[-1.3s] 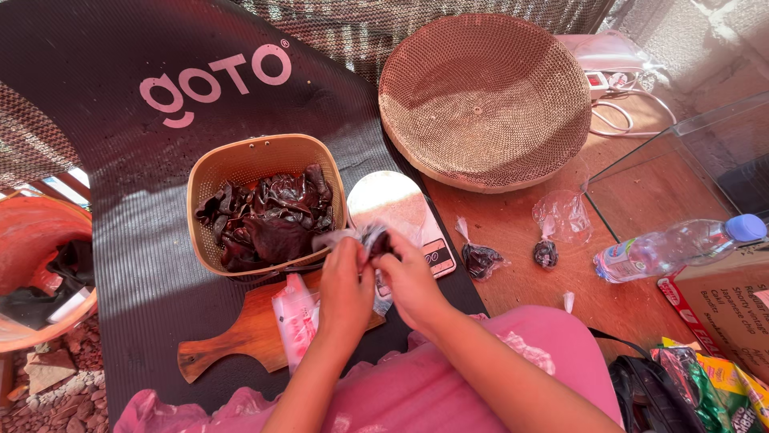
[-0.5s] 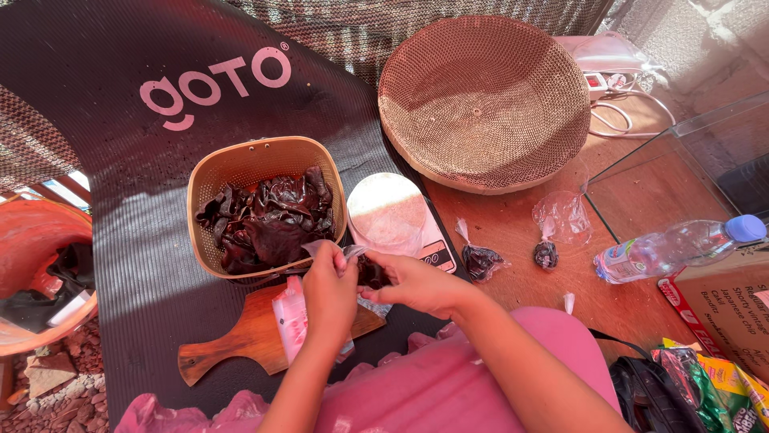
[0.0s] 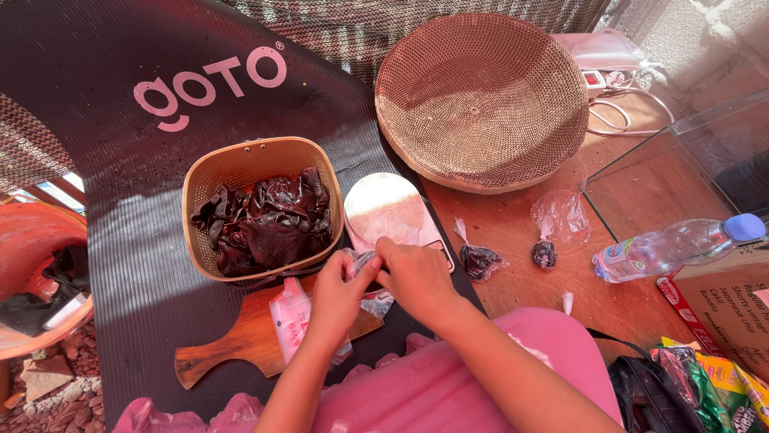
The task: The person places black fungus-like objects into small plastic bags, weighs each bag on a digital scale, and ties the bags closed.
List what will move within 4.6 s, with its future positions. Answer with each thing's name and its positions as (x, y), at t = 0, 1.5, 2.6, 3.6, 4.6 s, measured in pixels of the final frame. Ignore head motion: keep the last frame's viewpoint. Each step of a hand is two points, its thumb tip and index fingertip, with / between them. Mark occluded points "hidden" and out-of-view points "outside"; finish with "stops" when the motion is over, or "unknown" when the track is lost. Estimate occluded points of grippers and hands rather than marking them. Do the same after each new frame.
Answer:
small clear bag of black fungus: (364, 267) (364, 269) (365, 269) (368, 269) (379, 272)
left hand: (376, 260)/(353, 279) (358, 264)/(341, 271) (360, 262)/(341, 270) (363, 262)/(346, 270) (369, 252)/(373, 261)
right hand: (375, 270)/(386, 260) (384, 211)/(372, 186) (387, 210)/(382, 199) (401, 202)/(383, 184) (384, 262)/(389, 244)

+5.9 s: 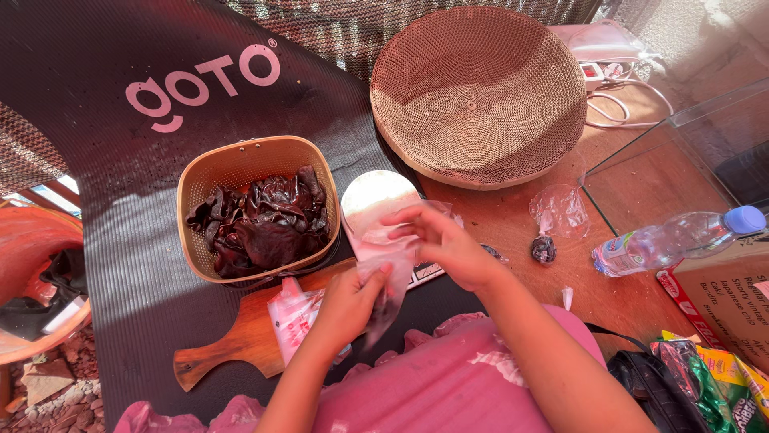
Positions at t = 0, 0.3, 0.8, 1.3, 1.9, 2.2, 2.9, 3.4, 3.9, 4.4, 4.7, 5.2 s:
small clear bag of black fungus: (384, 292) (387, 311) (405, 282) (408, 285) (361, 243) (386, 255) (317, 230) (394, 281) (387, 281) (377, 274) (385, 271) (381, 259)
left hand: (386, 271)/(382, 299) (394, 282)/(403, 283) (408, 283)/(416, 280) (402, 283)/(402, 286) (356, 247)/(365, 266) (394, 263)/(380, 256) (354, 232)/(374, 231) (384, 268)/(368, 240) (381, 262)/(377, 243) (362, 244)/(354, 219) (373, 248)/(364, 216) (375, 259)/(373, 236)
right hand: (410, 250)/(394, 226) (384, 285)/(372, 264) (398, 230)/(401, 237) (402, 235)/(406, 230) (385, 267)/(367, 239) (387, 234)/(377, 243) (386, 228)/(389, 229) (388, 267)/(383, 259) (394, 260)/(396, 252) (377, 256)/(376, 226) (381, 255)/(382, 210) (386, 245)/(384, 240)

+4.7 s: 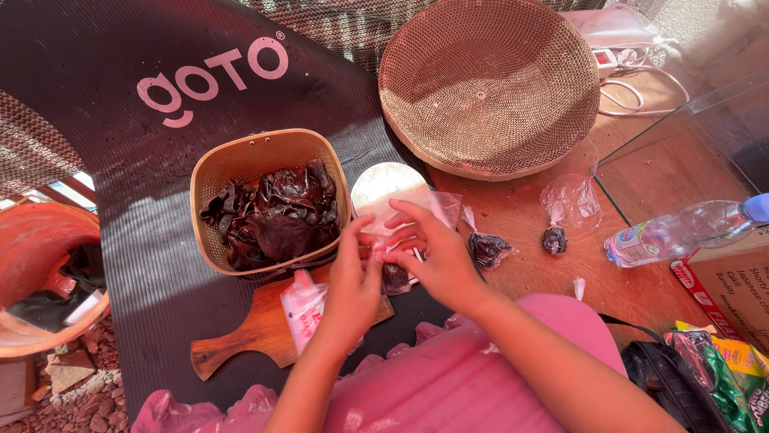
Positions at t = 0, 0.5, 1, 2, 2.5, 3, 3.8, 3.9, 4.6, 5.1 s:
small clear bag of black fungus: (394, 274) (389, 262) (413, 279) (558, 270) stops
flat empty clear plastic bag: (416, 208) (416, 208) (416, 208) (406, 215) (386, 183) stops
large black fungus sheet: (282, 236) (282, 236) (282, 236) (282, 236) (282, 236) (272, 227) (355, 240) (347, 245) (351, 253) (356, 246)
pack of plastic bags with red label: (304, 308) (304, 308) (304, 308) (337, 317) (310, 320) stops
left hand: (381, 251)/(372, 218) (383, 262)/(381, 238) (371, 250)/(371, 248) (331, 295)/(328, 294) (266, 231)/(261, 237) (242, 219)/(241, 223) (336, 227)/(343, 220) (334, 230)/(342, 228) (351, 227)/(350, 226) (353, 239)/(345, 219)
right hand: (390, 258)/(391, 212) (394, 248)/(393, 242) (401, 256)/(394, 257) (398, 239)/(392, 227) (331, 201)/(328, 187) (280, 227)/(287, 214) (400, 208)/(377, 182) (379, 238)/(357, 221) (376, 247)/(381, 239) (402, 251)/(401, 235)

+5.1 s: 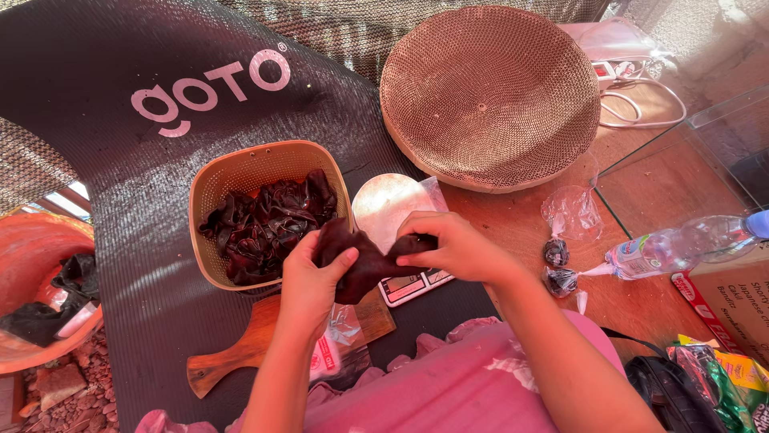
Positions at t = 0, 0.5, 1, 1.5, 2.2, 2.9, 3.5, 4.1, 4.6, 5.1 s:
flat empty clear plastic bag: (400, 206) (400, 206) (400, 206) (390, 222) (396, 237) stops
large black fungus sheet: (357, 261) (297, 243) (296, 244) (295, 244) (233, 247) (255, 236) stops
diamond-shaped black fungus piece: (412, 248) (447, 202) (393, 218) stops
small ragged black fungus piece: hidden (316, 188) (316, 188) (316, 188) (316, 188) (314, 189) (364, 225) (365, 253) (359, 246) (206, 267)
left hand: (354, 253)/(346, 233) (291, 232)/(275, 218) (294, 234)/(280, 218) (289, 236)/(277, 220) (237, 239)/(213, 229) (234, 241)/(200, 231) (306, 234)/(294, 212) (352, 251)/(351, 249) (341, 246)/(339, 243) (173, 262)/(177, 244)
right hand: (403, 265)/(402, 249) (453, 217)/(445, 195) (400, 216)/(406, 204) (419, 188)/(419, 178) (398, 201)/(397, 190) (328, 207)/(332, 209) (388, 214)/(383, 212) (385, 247)/(385, 236) (396, 231)/(390, 221) (291, 258)/(271, 234)

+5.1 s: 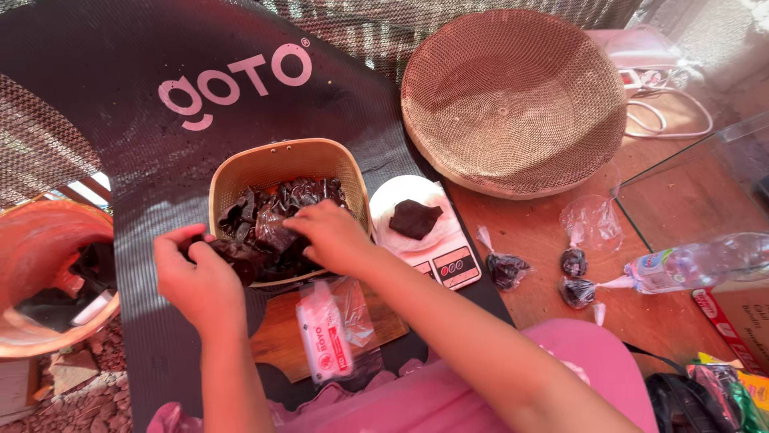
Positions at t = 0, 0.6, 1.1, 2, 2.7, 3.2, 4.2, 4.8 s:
flat empty clear plastic bag: (421, 229) (421, 229) (421, 229) (421, 229) (421, 229) (421, 229) (416, 228) (392, 198)
small ragged black fungus piece: (228, 255) (230, 228) hidden hidden hidden hidden hidden hidden
rounded black fungus piece: (300, 250) (402, 180) (451, 188) (437, 190) (303, 243) (334, 241) (301, 236) (297, 243)
left hand: (194, 248)/(199, 231) (223, 238)/(228, 222) (291, 224)/(295, 223) (320, 205)/(319, 203) (278, 228)/(261, 217) (332, 237)/(337, 232) (301, 226)/(306, 221) (288, 261)/(268, 231)
right hand: (309, 250)/(290, 225) (424, 172)/(422, 165) (468, 175)/(467, 171) (454, 183)/(452, 172) (317, 229)/(307, 218) (402, 208)/(396, 204) (440, 197)/(441, 190) (373, 179)/(367, 168)

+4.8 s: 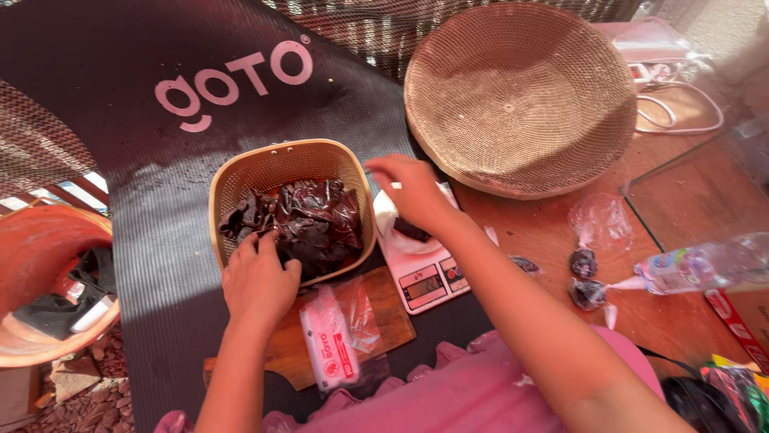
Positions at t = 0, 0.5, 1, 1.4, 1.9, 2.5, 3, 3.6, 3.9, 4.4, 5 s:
wrinkled black fungus piece: hidden (321, 197) (327, 184) (342, 229) (321, 229) hidden hidden hidden hidden hidden hidden
glossy black fungus piece: hidden hidden hidden hidden hidden hidden (309, 219) (334, 215) (339, 223) (339, 218) hidden
curled black fungus piece: hidden hidden hidden hidden hidden hidden hidden hidden hidden (298, 257) (335, 239)
left hand: (291, 263)/(270, 233) (282, 259)/(266, 241) (288, 245)/(268, 229) (335, 244)/(330, 221) (293, 251)/(294, 236) (277, 259)/(252, 252) (285, 263)/(267, 255) (244, 237)/(225, 216) (309, 241)/(285, 197) (247, 223)/(242, 228) (337, 240)/(335, 216)
right hand: (377, 178)/(370, 166) (334, 193)/(332, 191) (332, 198)/(328, 178) (358, 224)/(353, 214) (345, 240)/(350, 229) (321, 199)/(298, 180) (301, 220)/(306, 203) (343, 198)/(335, 169) (340, 199)/(332, 179) (318, 258)/(315, 244) (370, 221)/(357, 226)

